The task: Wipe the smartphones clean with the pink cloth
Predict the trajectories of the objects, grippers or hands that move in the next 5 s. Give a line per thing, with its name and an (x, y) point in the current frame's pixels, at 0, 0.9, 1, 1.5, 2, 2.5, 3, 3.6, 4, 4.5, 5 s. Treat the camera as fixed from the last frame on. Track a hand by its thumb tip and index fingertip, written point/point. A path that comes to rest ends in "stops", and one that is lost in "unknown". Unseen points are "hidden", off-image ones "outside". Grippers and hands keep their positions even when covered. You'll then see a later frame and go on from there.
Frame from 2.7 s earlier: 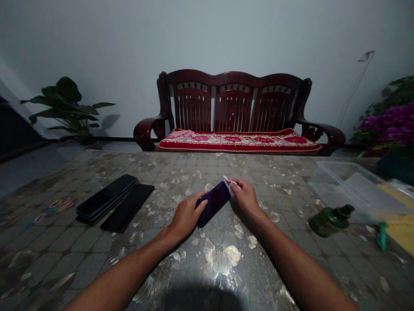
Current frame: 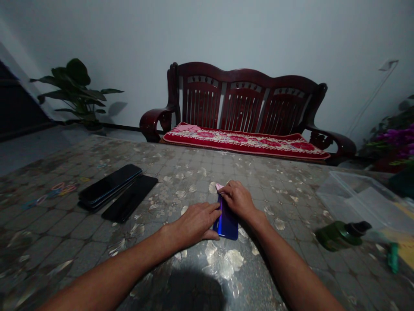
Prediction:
pink cloth: (220, 187) (225, 185) (226, 186) (227, 185) (228, 187) (223, 186) (233, 185) (225, 206) (224, 198) (222, 207) (235, 190)
right hand: (223, 193)/(219, 193) (228, 191)/(225, 191) (227, 194)/(226, 195) (229, 191)/(226, 190) (230, 194)/(227, 193) (224, 193)/(221, 193) (239, 187)/(234, 187) (230, 210)/(226, 213) (228, 208)/(224, 210) (227, 217)/(222, 220) (237, 199)/(232, 199)

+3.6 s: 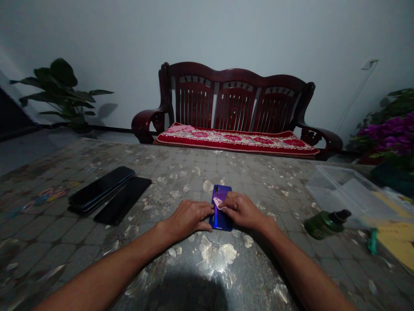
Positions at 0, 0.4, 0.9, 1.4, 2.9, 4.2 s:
purple-blue smartphone: (222, 208) (222, 208) (222, 205) (223, 204) (220, 202) (213, 193)
pink cloth: (219, 203) (218, 196) (216, 204) (228, 187) hidden (219, 179)
left hand: (214, 233)/(214, 215) (213, 232)/(213, 215) (214, 227)/(213, 216) (214, 227)/(213, 214) (215, 228)/(215, 208) (205, 208)/(206, 199)
right hand: (223, 207)/(220, 210) (222, 205)/(218, 207) (221, 213)/(216, 216) (230, 196)/(226, 196) unknown

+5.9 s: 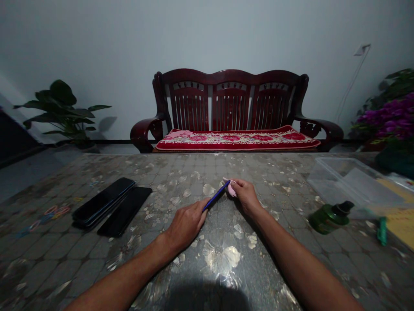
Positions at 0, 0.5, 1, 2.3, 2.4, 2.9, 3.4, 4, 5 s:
purple-blue smartphone: (217, 195) (216, 191) (209, 193) (206, 192) (205, 191) (206, 195) (207, 200) (207, 199) (206, 210)
pink cloth: (231, 189) (229, 188) (219, 183) (219, 195) (222, 192) (222, 194) (222, 195) (222, 196) (212, 187)
left hand: (203, 211)/(211, 200) (203, 205)/(208, 198) (204, 202)/(205, 195) (200, 196)/(201, 187) (200, 194)/(201, 187) (201, 194)/(200, 178) (201, 193)/(200, 176) (210, 214)/(203, 178) (217, 216)/(215, 186)
right hand: (229, 180)/(226, 183) (230, 180)/(226, 180) (223, 188)/(214, 184) (219, 188)/(215, 187) (222, 184)/(218, 183) (221, 186)/(218, 182) (220, 187)/(218, 185) (219, 188)/(217, 187) (216, 202)/(205, 198)

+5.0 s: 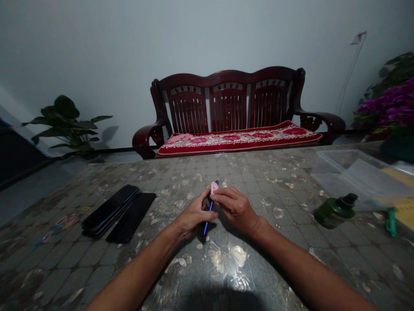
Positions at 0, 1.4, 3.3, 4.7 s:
purple-blue smartphone: (210, 212) (210, 215) (217, 222) (219, 226)
pink cloth: (214, 188) (213, 195) (225, 191) (219, 195)
left hand: (221, 217)/(218, 187) (220, 220)/(223, 197) (217, 205)/(210, 189) (215, 269)/(222, 222)
right hand: (219, 203)/(208, 200) (220, 206)/(209, 207) (222, 194)/(220, 194) (220, 196)/(218, 198)

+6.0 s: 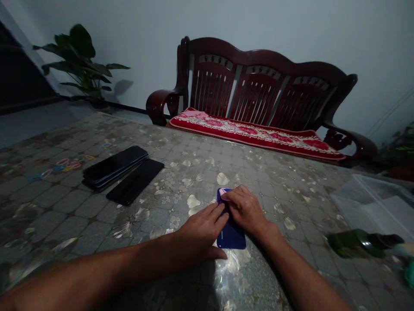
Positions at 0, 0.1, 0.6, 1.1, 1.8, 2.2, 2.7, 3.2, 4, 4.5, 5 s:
pink cloth: (223, 193) (222, 194) (232, 185) (223, 185) (229, 192) (233, 193) (241, 186) (229, 192) (239, 186) (228, 192) (234, 190)
left hand: (224, 260)/(232, 218) (224, 254)/(232, 217) (219, 242)/(230, 215) (217, 242)/(227, 214) (218, 240)/(228, 214) (217, 240)/(227, 214) stops
right hand: (230, 201)/(221, 202) (230, 202)/(222, 203) (234, 187)/(228, 183) (230, 189)/(220, 185) (235, 197)/(229, 191) (240, 201)/(239, 193) (243, 186)/(240, 189) (235, 200)/(229, 200) (237, 189)/(237, 189) (234, 197)/(225, 196) (237, 194)/(229, 195)

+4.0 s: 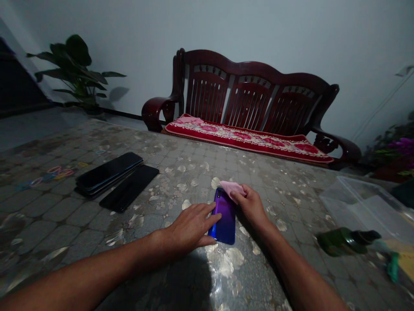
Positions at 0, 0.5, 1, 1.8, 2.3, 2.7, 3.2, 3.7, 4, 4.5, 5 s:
purple-blue smartphone: (223, 216) (223, 217) (224, 215) (224, 215) (223, 214) (221, 206) (220, 204) (222, 204) stops
pink cloth: (232, 189) (222, 196) (228, 194) (226, 204) (227, 209) (233, 191) (223, 202) (224, 197) (227, 193) stops
left hand: (212, 242)/(221, 217) (212, 243)/(221, 217) (213, 241)/(220, 217) (212, 240)/(220, 216) (212, 237)/(221, 216) (207, 223)/(216, 212) (205, 219)/(207, 210) (204, 213)/(209, 212) (204, 214)/(211, 213) (204, 213)/(208, 216) (204, 212)/(208, 216)
right hand: (231, 192)/(231, 193) (228, 201)/(219, 200) (231, 198)/(223, 199) (232, 208)/(224, 203) (236, 211)/(227, 207) (241, 198)/(232, 193) (232, 205)/(224, 202) (229, 205)/(226, 202) (231, 196)/(230, 201) (234, 201)/(226, 197) (232, 199)/(226, 194)

